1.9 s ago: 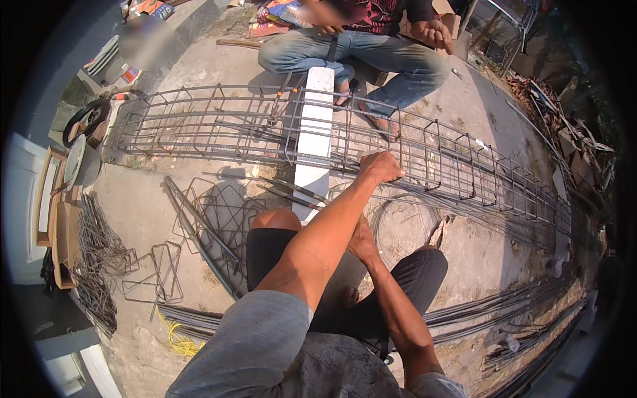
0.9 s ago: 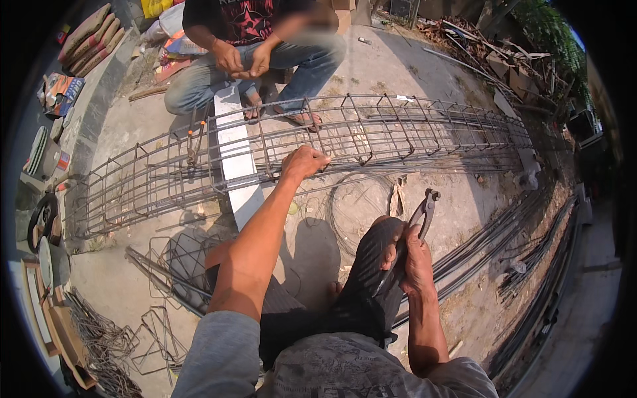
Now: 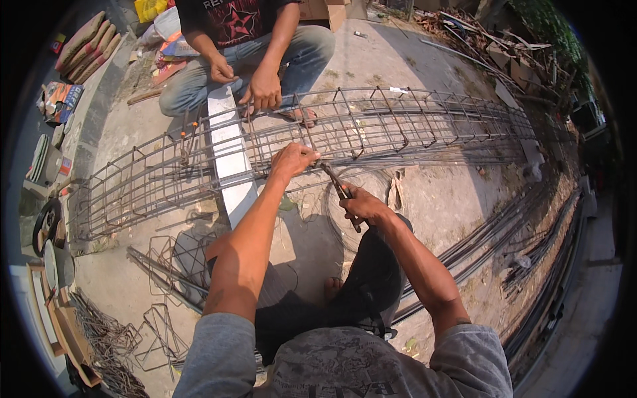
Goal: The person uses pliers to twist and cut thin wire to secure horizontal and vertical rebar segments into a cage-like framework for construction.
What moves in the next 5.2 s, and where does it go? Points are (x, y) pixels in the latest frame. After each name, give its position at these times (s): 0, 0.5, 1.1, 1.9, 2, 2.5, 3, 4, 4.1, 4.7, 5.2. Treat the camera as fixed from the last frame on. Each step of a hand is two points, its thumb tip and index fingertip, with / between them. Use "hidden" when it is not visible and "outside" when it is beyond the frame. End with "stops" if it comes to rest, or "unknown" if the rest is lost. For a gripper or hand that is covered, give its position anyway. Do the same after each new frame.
long-handled steel pliers: (340, 192) (344, 184) (336, 192) (342, 177) (340, 179) (340, 188) (344, 177) (333, 175) (334, 176) (346, 187) (338, 188)
right hand: (341, 204)/(340, 188) (344, 187)/(346, 180) (337, 190)/(338, 186) (349, 196)/(365, 190) (346, 197)/(362, 194) (339, 198)/(340, 192) (351, 196)/(367, 188) (346, 198)/(360, 206) (347, 196)/(356, 209) (353, 197)/(348, 208) (346, 214)/(354, 199)

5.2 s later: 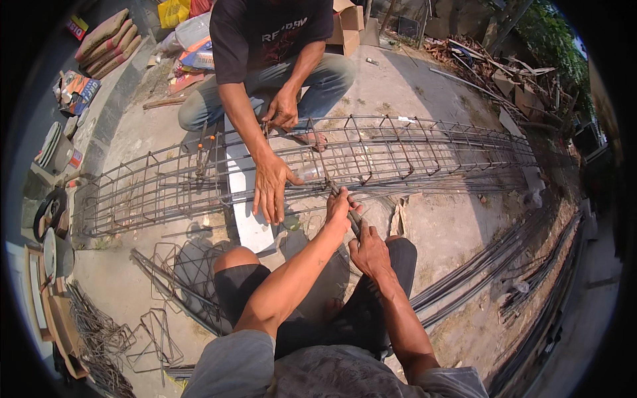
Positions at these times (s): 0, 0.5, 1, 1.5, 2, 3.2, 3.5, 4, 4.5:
long-handled steel pliers: (349, 212) (341, 215) (356, 211) (337, 246) (325, 282) (304, 250) stops
left hand: (345, 186)/(346, 194) (334, 195)/(339, 196) (352, 194)/(349, 198) (339, 240)/(330, 235) (308, 234)/(310, 241) (284, 184)/(277, 191) (283, 183)/(279, 189) stops
right hand: (355, 237)/(364, 224) (335, 240)/(346, 231) (363, 228)/(378, 221) (340, 267)/(336, 274) (324, 282)/(322, 269) (324, 182)/(327, 182) (296, 167)/(299, 166) (286, 175)/(292, 169) (278, 169)/(289, 167)

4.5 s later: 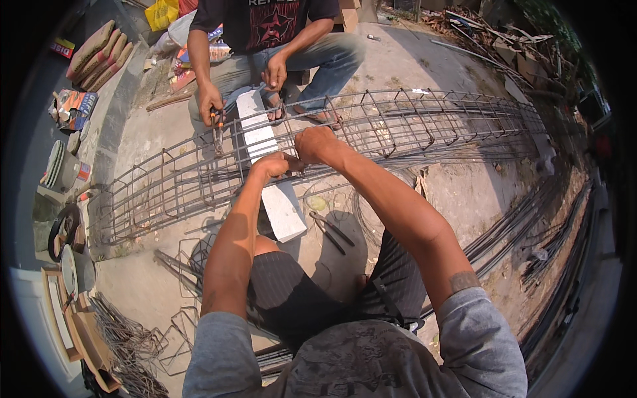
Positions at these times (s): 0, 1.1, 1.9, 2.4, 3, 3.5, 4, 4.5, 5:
left hand: (302, 165)/(301, 169) (304, 164)/(302, 169) (307, 154)/(301, 173) (307, 159)/(300, 171) (304, 160)/(292, 175) (291, 158)/(283, 172) stops
right hand: (298, 151)/(307, 148) (302, 170)/(309, 178) (306, 161)/(312, 161) (309, 157)/(316, 156) (305, 201)/(301, 178) (288, 201)/(291, 179) (289, 200)/(293, 173) (287, 197)/(289, 173) (287, 198)/(291, 179)

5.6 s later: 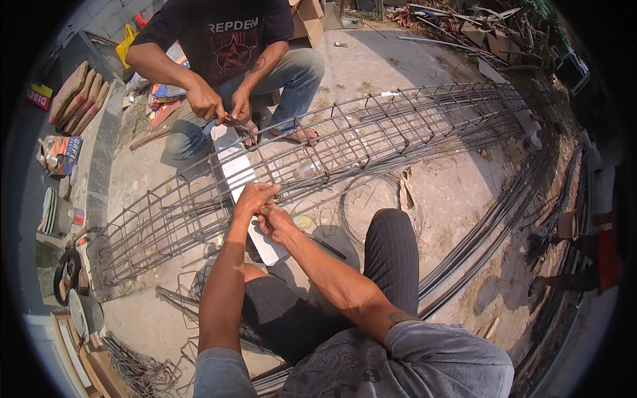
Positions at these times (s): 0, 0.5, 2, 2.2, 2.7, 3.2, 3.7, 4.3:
long-handled steel pliers: (326, 248) (326, 248) (326, 248) (326, 248) (326, 248) (326, 248) (321, 246) (358, 193)
left hand: (277, 186)/(270, 197) (278, 190)/(271, 191) (281, 197)/(276, 197) (278, 196)/(274, 196) (280, 194)/(275, 195) (281, 194)/(275, 193) (286, 195)/(280, 195) (286, 194)/(277, 188)
right hand: (258, 207)/(257, 203) (267, 174)/(268, 172) (292, 187)/(288, 188) (289, 186)/(287, 186) (301, 192)/(294, 190) (332, 213)/(327, 215) (324, 259)/(331, 249) (385, 208)/(374, 187)

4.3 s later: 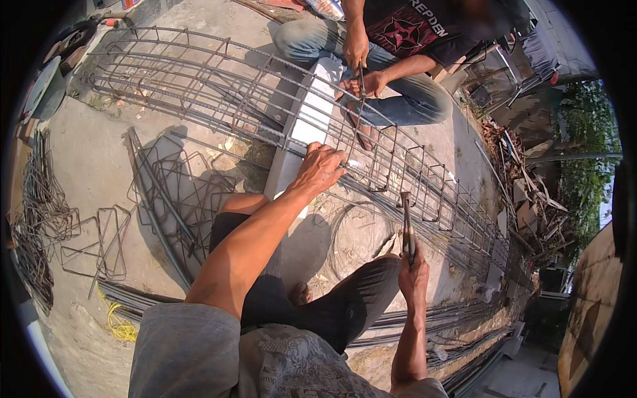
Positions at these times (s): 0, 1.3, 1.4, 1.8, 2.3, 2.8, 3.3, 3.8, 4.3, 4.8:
long-handled steel pliers: (408, 231) (362, 174) (360, 173) (361, 178) (365, 196) (354, 196) (355, 200) (355, 184) (354, 187) (355, 177)
left hand: (344, 172)/(343, 161) (347, 170)/(344, 164) (348, 170)/(345, 163) (347, 169)/(345, 163) (350, 165)/(350, 161) (358, 156)/(340, 160) stops
right hand: (404, 254)/(411, 234) (410, 192)/(399, 166) (411, 192)/(399, 167) (397, 193)/(403, 186) (389, 201)/(388, 216) (382, 194)/(378, 196) (371, 223)/(383, 202) (393, 204)/(385, 192) (396, 212)/(395, 189) (409, 178)/(411, 170)

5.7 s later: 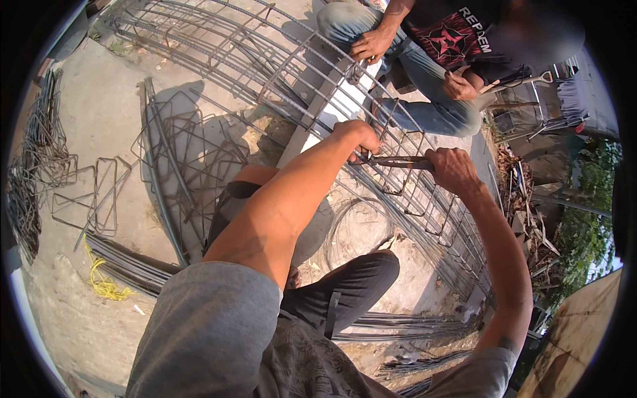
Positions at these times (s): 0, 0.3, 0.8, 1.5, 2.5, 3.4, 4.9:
long-handled steel pliers: (403, 162) (392, 201) (384, 201) (400, 179) (403, 159) (387, 195) (372, 202)
right hand: (426, 164)/(431, 160) (390, 222)/(389, 226) (389, 219)/(387, 218) (413, 209)/(412, 188) (436, 153)/(431, 143) (386, 221)/(392, 215) (360, 227)/(374, 212)

